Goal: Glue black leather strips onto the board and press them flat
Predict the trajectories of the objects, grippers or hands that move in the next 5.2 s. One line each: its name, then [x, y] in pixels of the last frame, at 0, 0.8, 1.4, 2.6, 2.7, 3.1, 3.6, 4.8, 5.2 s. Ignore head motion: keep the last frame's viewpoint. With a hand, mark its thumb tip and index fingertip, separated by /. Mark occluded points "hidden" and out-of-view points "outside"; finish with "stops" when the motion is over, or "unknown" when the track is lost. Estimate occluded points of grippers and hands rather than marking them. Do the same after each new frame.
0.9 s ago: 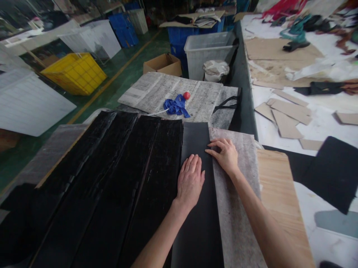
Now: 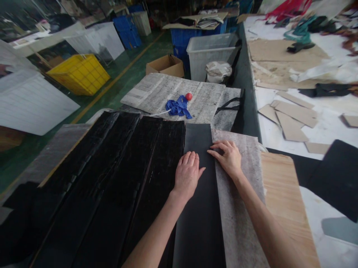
left hand: [203, 167]/[198, 155] [202, 167]/[198, 155] [200, 167]/[198, 156] [197, 165]/[197, 155] [197, 167]/[199, 156] [205, 177]/[205, 165] stops
right hand: [208, 148]/[210, 148] [206, 164]/[211, 161] [207, 165]/[212, 163] [207, 159]/[213, 162] stops

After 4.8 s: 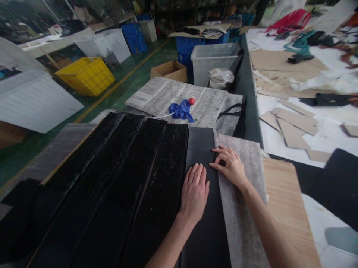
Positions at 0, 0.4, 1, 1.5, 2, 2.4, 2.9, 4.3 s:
dark grey leather strip: [206, 194] [206, 193] [205, 194] [204, 201] [203, 208] [205, 226] [213, 251] outside
left hand: [207, 180]/[206, 167] [207, 180]/[205, 167] [207, 181]/[207, 168] [207, 181]/[209, 168] [205, 181]/[208, 168] [206, 184]/[208, 171] [219, 213]/[214, 194] unknown
right hand: [210, 162]/[216, 166] [210, 163]/[216, 166] [211, 161]/[216, 162] [223, 158]/[220, 154] [240, 229]/[238, 211] [240, 227]/[235, 212] [239, 228]/[235, 214] unknown

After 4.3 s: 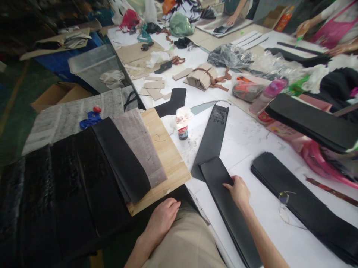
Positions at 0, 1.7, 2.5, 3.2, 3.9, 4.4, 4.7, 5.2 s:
bunch of black leather strips: [229, 208] [230, 209] [230, 211] [233, 205] [224, 181] [229, 193] [229, 193] [232, 201]
left hand: [175, 208]/[181, 205] [182, 217]/[186, 215] [182, 217]/[187, 214] [182, 217]/[187, 216] [184, 218]/[185, 215] [180, 217]/[186, 214] stops
right hand: [225, 182]/[231, 180] [224, 183]/[230, 179] [225, 183]/[229, 183] [225, 185]/[224, 182] [224, 182]/[227, 174] [227, 186]/[225, 175] [227, 187]/[223, 177] [226, 181]/[224, 180]

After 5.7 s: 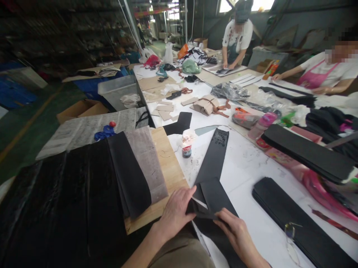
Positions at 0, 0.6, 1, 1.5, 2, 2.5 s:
bunch of black leather strips: [206, 213] [197, 235] [185, 225] [156, 240] [144, 248] [134, 220]
left hand: [195, 213]/[197, 192] [191, 232]/[193, 240] [152, 234]/[151, 243] outside/[139, 256] [147, 260]/[152, 254] [123, 243]/[137, 230]
right hand: [217, 219]/[216, 225] [219, 233]/[214, 233] [224, 217]/[226, 220] [183, 217]/[184, 236] [132, 234]/[133, 236] [132, 227]/[138, 217]

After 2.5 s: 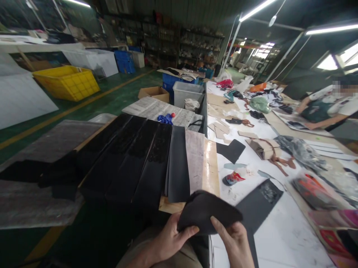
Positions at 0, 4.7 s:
right hand: [212, 219]/[208, 213] [177, 197]/[180, 204]

